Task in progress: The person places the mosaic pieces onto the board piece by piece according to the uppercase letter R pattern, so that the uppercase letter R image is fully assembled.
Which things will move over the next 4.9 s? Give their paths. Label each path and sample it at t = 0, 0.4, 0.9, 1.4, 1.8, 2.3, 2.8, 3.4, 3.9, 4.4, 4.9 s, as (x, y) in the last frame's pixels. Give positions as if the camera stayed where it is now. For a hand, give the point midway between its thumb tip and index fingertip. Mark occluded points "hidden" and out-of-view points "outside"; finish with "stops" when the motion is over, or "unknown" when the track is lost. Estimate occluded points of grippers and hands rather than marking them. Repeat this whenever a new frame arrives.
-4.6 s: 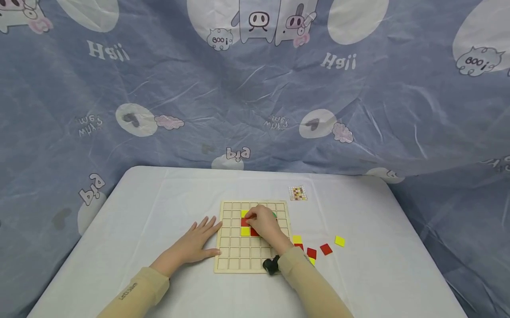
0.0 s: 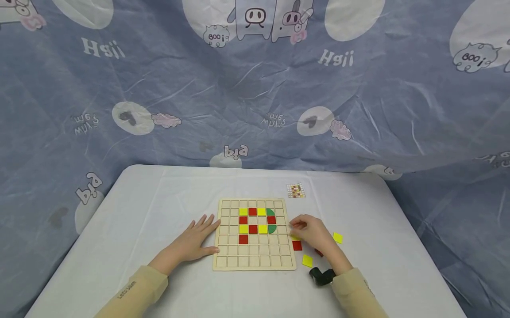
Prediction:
yellow square tile: (296, 238) (295, 236) (297, 237) (272, 236) (245, 245) (242, 250) stops
red square tile: (297, 246) (297, 246) (297, 246) (297, 246) (297, 246) (297, 246) (297, 246) (297, 246) (299, 247) (296, 239) (262, 245)
right hand: (295, 230) (300, 237) (301, 240) (277, 238) (250, 247) (246, 250) (250, 250) (295, 241) (303, 250) (299, 244) (268, 245)

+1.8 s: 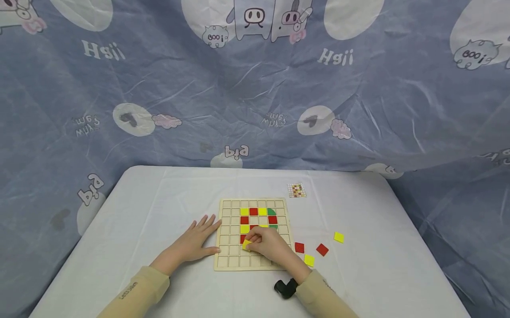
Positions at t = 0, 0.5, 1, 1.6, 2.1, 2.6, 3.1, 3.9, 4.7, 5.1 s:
red square tile: (300, 247) (300, 247) (300, 247) (300, 247) (300, 246) (298, 239) (264, 245) (244, 260) stops
right hand: (252, 247) (248, 250) (251, 249) (296, 241) (304, 250) (300, 243) (269, 245) (249, 259) (265, 249) (301, 246)

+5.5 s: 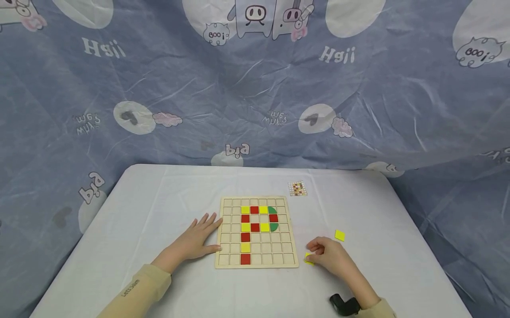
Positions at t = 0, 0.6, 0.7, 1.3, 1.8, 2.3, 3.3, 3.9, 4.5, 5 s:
yellow square tile: (309, 258) (309, 258) (309, 259) (286, 240) (257, 235) stops
red square tile: (323, 247) (323, 247) (323, 247) (323, 247) (323, 247) (323, 247) hidden (322, 245) (314, 239) (276, 240)
right hand: (313, 254) (312, 261) (312, 261) (291, 243) (262, 235) (260, 235) (299, 230) (327, 246) (316, 242) (282, 240)

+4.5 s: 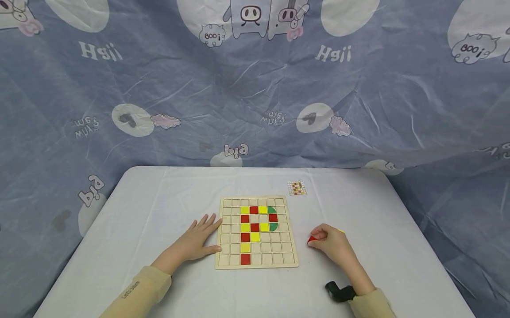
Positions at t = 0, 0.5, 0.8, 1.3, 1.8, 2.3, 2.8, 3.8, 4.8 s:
red square tile: (313, 238) (276, 240) (267, 244) stops
yellow square tile: (339, 233) (339, 233) (339, 233) (339, 233) (339, 233) (339, 232) (339, 231) (313, 234) hidden
right hand: (316, 241) (282, 239) (273, 243) (270, 246) (275, 241) (312, 226) (341, 231) (318, 235) unknown

